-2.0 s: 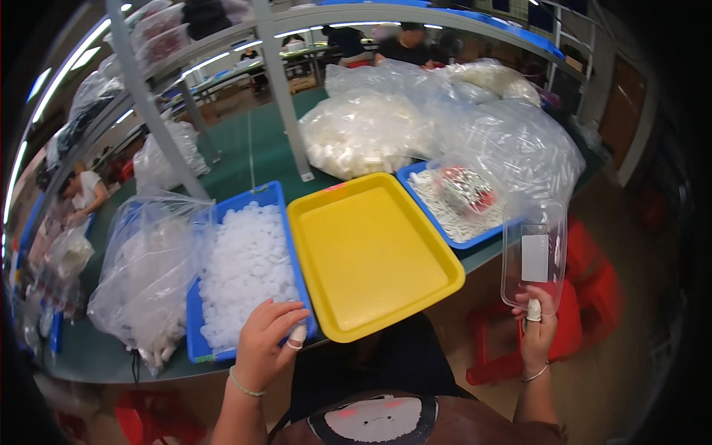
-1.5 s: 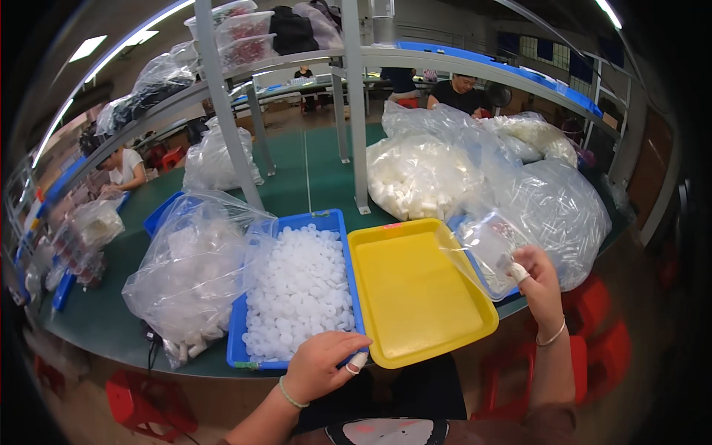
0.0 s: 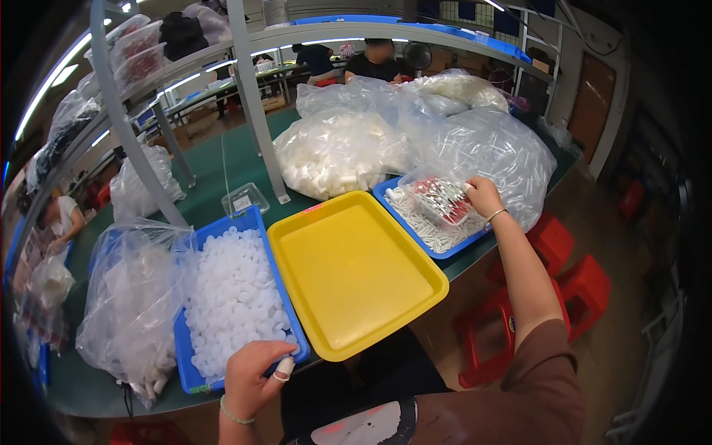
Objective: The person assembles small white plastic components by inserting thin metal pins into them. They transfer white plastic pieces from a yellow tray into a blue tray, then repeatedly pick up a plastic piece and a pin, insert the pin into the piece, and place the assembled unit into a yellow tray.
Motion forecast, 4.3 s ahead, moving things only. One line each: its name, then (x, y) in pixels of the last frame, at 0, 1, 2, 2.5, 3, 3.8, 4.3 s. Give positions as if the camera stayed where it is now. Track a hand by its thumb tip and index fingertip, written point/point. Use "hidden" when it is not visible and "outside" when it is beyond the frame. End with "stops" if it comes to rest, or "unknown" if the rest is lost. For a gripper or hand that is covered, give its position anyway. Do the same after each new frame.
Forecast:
clear plastic box of pins: (438, 200) (360, 259) (349, 264) (358, 255) (350, 253) (355, 253) (342, 242)
left hand: (289, 363)/(292, 350) (297, 366)/(297, 354) (294, 365)/(294, 352) (299, 366)/(297, 358) (284, 362)/(289, 355) (249, 325)/(250, 300) (255, 312)/(257, 289)
right hand: (465, 186)/(465, 189) (375, 223)/(372, 222) (374, 227)/(363, 222) (376, 214)/(370, 207) (381, 246)/(374, 244) (374, 256)/(369, 251) (358, 243)/(357, 237)

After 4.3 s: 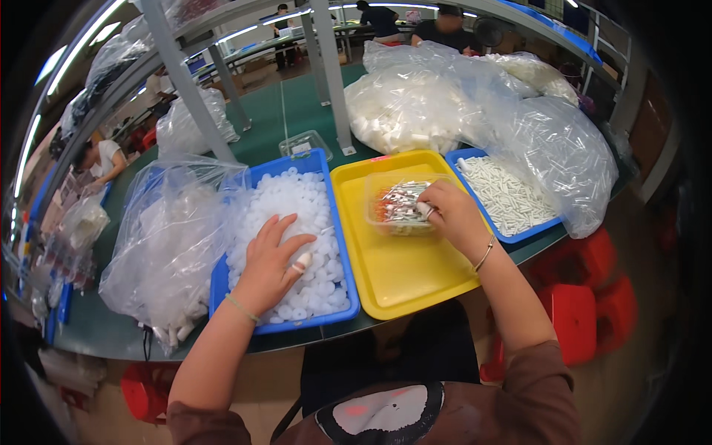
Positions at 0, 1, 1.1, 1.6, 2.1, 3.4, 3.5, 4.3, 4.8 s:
thin pin with orange wire tip: hidden hidden hidden (405, 341) (382, 354) (398, 351) (398, 351) (398, 348) (400, 344)
left hand: (304, 266)/(310, 241) (268, 229)/(287, 221) (309, 274)/(325, 261) (383, 343)/(392, 335) (373, 354)/(381, 346) (377, 347)/(389, 338) (378, 348)/(388, 338) (379, 346)/(382, 334) (384, 346)/(390, 334)
right hand: (425, 208)/(425, 201) (434, 193)/(431, 187) (434, 197)/(432, 191) (399, 352)/(397, 333) (388, 363)/(389, 352) (406, 359)/(409, 349) (406, 357)/(409, 349) (397, 358)/(398, 344) (400, 353)/(401, 342)

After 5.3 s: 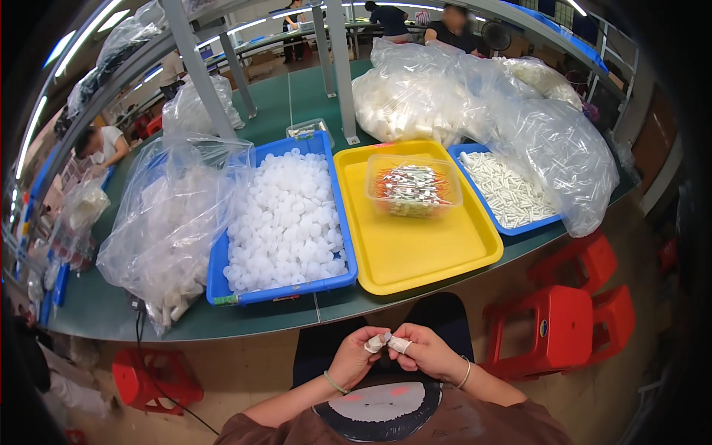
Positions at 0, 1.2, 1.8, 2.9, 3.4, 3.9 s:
clear plastic box of pins: (413, 186) (413, 186) (425, 188) (477, 169) (466, 183) (419, 203)
left hand: (382, 337)/(388, 332) (395, 343)/(399, 340) (390, 340)/(394, 339) (384, 333)/(388, 334) stops
right hand: (395, 344)/(394, 343) (447, 155)/(444, 146) (440, 166)/(436, 167) (497, 150)/(490, 153) (488, 160)/(483, 165) (442, 176)/(437, 180)

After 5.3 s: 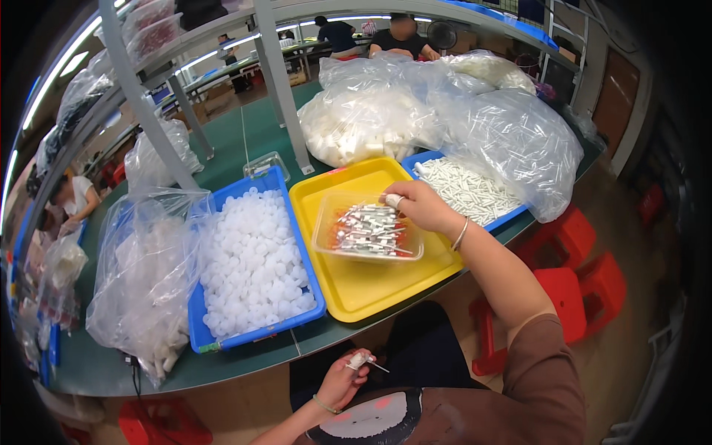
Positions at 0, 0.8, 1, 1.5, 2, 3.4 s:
clear plastic box of pins: (368, 229) (459, 173) (454, 149) (448, 171) stops
right hand: (392, 198)/(386, 198) (484, 156)/(480, 157) (474, 137)/(470, 138) (482, 137)/(480, 131) (478, 209)/(477, 202) (468, 167)/(465, 161)

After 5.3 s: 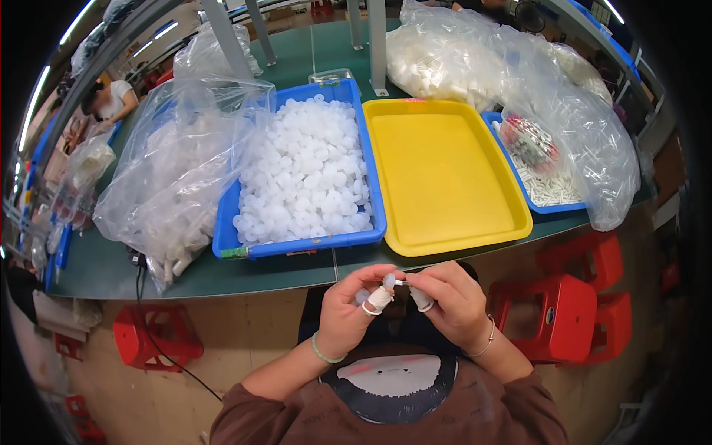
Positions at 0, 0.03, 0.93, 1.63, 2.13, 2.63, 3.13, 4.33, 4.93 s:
clear plastic box of pins: (530, 141) (530, 141) (530, 141) (530, 141) (530, 141) (534, 160) (495, 174) (474, 191) (474, 191)
round white plastic cap: (389, 280) (388, 280) (416, 195) (421, 170) stops
round white plastic cap: (362, 296) (361, 296) hidden (404, 302) (403, 307) (405, 307) (404, 307) (403, 290) (398, 292)
thin pin with orange wire tip: (399, 283) (399, 282) (425, 195) (424, 178) stops
thin pin with orange wire tip: hidden hidden hidden hidden hidden (552, 198) (517, 216) (441, 288) (408, 295)
small white plastic sleeve: (409, 284) (408, 283) (434, 196) (427, 186) stops
left hand: (390, 294)/(389, 267) (390, 293)/(390, 266) (399, 305)/(415, 292) (396, 304)/(416, 288) (399, 304)/(417, 294) (400, 305)/(418, 296) (400, 304)/(418, 296) (388, 295)/(405, 276) (387, 297)/(398, 280)
right hand: (418, 291)/(417, 273) (417, 292)/(419, 271) (441, 189)/(436, 170) (536, 141)/(532, 131) (543, 154)/(541, 146) (545, 185)/(545, 177) (518, 209)/(512, 200) (450, 290)/(455, 277) (417, 307)/(415, 293)

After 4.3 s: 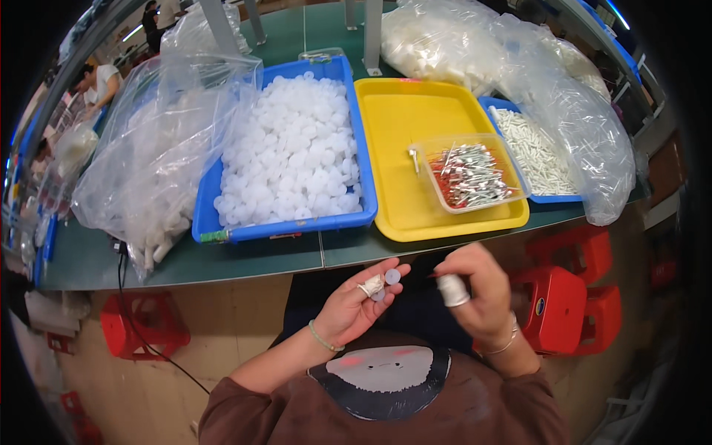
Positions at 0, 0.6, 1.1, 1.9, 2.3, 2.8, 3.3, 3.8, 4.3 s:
round white plastic cap: (392, 276) (387, 278) (391, 281) (386, 287) (381, 281) (383, 282) (383, 290) (389, 289) (376, 278)
thin pin with orange wire tip: (434, 275) (397, 281) (398, 283) (400, 287) (401, 289) (405, 285) (405, 300) (406, 296) (398, 282)
small white plastic sleeve: hidden hidden hidden hidden hidden hidden (426, 299) (420, 302) (418, 284)
left hand: (376, 280)/(394, 260) (375, 283)/(387, 265) (385, 289)/(388, 266) (383, 296)/(389, 280) (378, 284)/(386, 271) (379, 284)/(386, 274) (371, 286)/(386, 282) (379, 283)/(392, 282) (371, 280)/(379, 269)
right hand: (444, 277)/(449, 263) (406, 294)/(405, 279) (404, 295)/(406, 278) (397, 298)/(397, 293) (451, 263)/(455, 242) (531, 170)/(529, 163) (440, 312)/(443, 302) (413, 307)/(412, 304) (425, 293)/(422, 279)

